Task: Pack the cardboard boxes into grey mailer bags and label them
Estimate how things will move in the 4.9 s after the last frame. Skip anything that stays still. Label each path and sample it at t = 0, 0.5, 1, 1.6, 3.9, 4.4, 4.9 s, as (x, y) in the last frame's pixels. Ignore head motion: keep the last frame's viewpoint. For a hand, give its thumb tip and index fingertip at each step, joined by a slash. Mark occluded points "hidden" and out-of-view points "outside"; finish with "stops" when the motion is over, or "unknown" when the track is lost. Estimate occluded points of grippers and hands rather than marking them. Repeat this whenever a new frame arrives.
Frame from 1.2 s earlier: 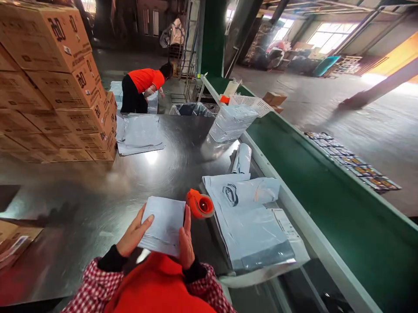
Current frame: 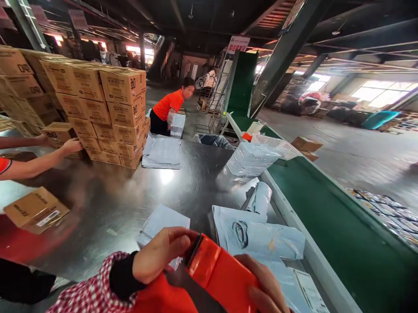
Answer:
box wrapped in grey mailer bag: (163, 226) (163, 226) (163, 226) (163, 226) (153, 236) (136, 244) (145, 234)
orange tape dispenser: (219, 276) (198, 289) (212, 276) (216, 287) (183, 225) (189, 260) hidden
left hand: (191, 238)/(200, 235) (176, 246)/(173, 263) (147, 216)/(145, 219) (163, 212)/(158, 217) (141, 208)/(139, 207) (113, 244)/(105, 243) (167, 247)/(171, 231)

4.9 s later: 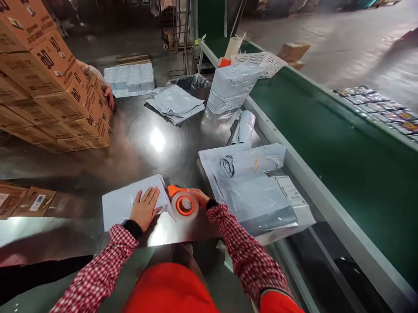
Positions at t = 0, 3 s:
box wrapped in grey mailer bag: (134, 203) (160, 194)
left hand: (160, 204)/(160, 191) (155, 168)/(152, 175)

